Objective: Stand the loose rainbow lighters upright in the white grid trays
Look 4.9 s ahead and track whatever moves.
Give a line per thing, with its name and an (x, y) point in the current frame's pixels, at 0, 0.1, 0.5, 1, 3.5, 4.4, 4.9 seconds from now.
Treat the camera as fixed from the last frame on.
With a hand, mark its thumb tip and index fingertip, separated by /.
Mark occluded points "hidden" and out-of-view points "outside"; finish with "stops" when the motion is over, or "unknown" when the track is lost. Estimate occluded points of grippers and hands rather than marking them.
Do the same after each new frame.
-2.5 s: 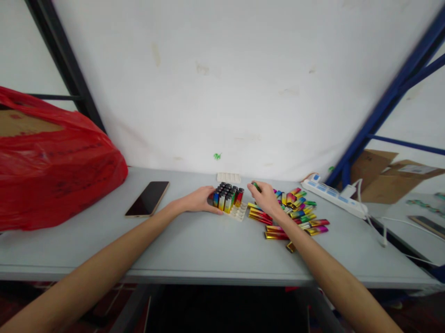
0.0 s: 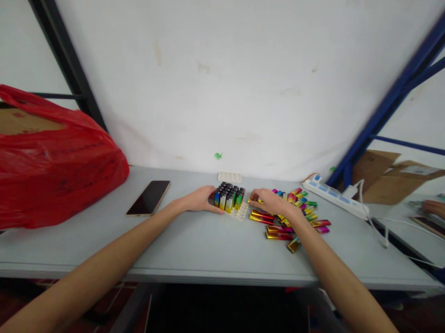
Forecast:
blue and gold lighter: (255, 203) (256, 192) (261, 188) (257, 187) (237, 202) stops
green and gold lighter: hidden hidden (262, 201) (262, 201) hidden (258, 190) (258, 183)
right hand: (249, 202)/(251, 201) (250, 192)/(250, 190) (249, 188)/(254, 186) (249, 184)/(258, 190) (243, 190)/(242, 189) (253, 186)/(254, 186) (250, 180)/(251, 188)

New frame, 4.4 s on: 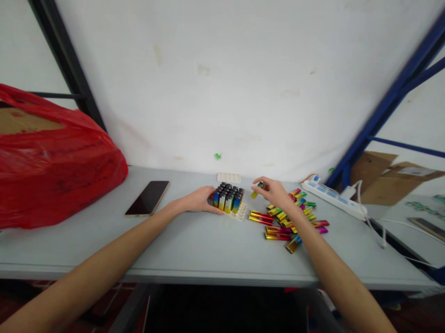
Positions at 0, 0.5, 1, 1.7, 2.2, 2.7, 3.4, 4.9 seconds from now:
white grid tray holding lighters: (230, 208) (230, 208) (230, 208) (229, 208) (230, 208) (214, 208) (227, 202) (226, 204)
green and gold lighter: (257, 191) (257, 184) (255, 190) (240, 201) (236, 206) (235, 201) stops
magenta and gold lighter: hidden hidden hidden hidden hidden hidden (277, 193) (265, 184)
left hand: (223, 215)/(221, 199) (223, 215)/(221, 198) (223, 215)/(221, 198) (222, 215)/(221, 199) (223, 215)/(221, 198) (201, 214)/(208, 199) (223, 211)/(219, 197) (218, 211)/(214, 198)
right hand: (252, 187)/(254, 187) (249, 181)/(250, 189) (246, 188)/(247, 194) (235, 201)/(236, 199) (231, 210)/(234, 204) (244, 194)/(239, 186) (270, 192)/(272, 188) (253, 179)/(262, 193)

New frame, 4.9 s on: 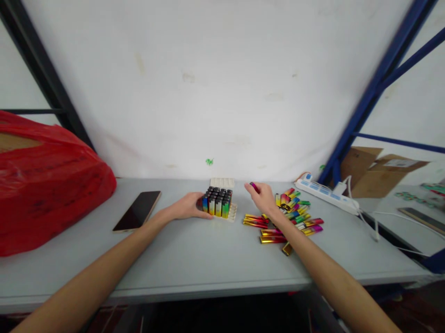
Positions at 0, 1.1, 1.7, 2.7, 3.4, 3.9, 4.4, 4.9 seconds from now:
magenta and gold lighter: (255, 188) (234, 199) stops
red and gold lighter: (255, 218) (255, 218) (255, 218) (251, 197) (250, 185) (250, 190) (242, 199) (238, 200)
right hand: (245, 183)/(256, 196) (238, 204)/(238, 205) (237, 206)/(237, 207) (248, 198)/(247, 197) (244, 182)/(243, 189) (242, 186)/(249, 198) (239, 193)/(245, 201) (236, 200)/(241, 205)

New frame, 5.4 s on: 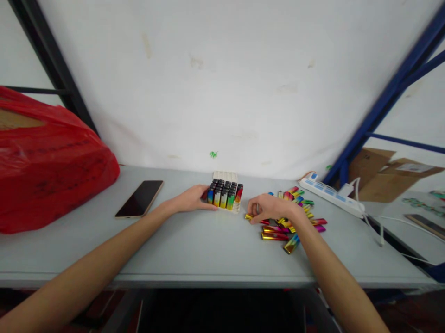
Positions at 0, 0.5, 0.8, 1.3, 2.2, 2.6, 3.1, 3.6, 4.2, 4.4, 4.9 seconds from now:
red and gold lighter: (256, 219) (255, 186) (254, 178) (250, 186) (253, 186) (249, 188) (239, 196) stops
right hand: (251, 225)/(250, 217) (251, 182)/(257, 185) (254, 175)/(256, 178) (248, 180)/(244, 179) (244, 183)/(251, 195) (241, 183)/(245, 194) (238, 193)/(246, 201) (244, 192)/(249, 194) (277, 190)/(282, 192) (271, 193)/(275, 195) (272, 190)/(272, 186)

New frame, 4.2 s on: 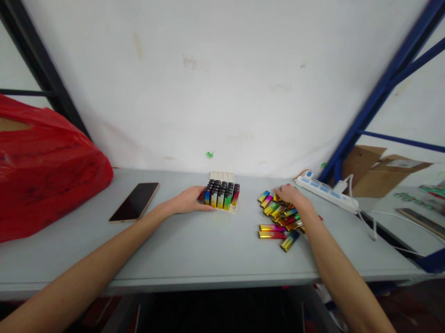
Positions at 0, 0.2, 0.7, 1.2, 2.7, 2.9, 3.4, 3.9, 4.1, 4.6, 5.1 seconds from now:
green and gold lighter: hidden hidden (270, 188) (265, 180) (236, 200) stops
blue and gold lighter: (264, 196) (264, 196) (264, 196) (264, 196) hidden hidden (257, 193) (253, 191) (253, 191) (256, 181) (253, 185)
right hand: (275, 189)/(279, 191) (268, 192)/(272, 194) (269, 190)/(270, 185) (260, 177)/(259, 180) (232, 196)/(242, 203) (233, 198)/(242, 205) (256, 187)/(256, 187) (252, 192)/(256, 183) (252, 192)/(253, 191) (251, 181)/(252, 180) (243, 182)/(253, 193)

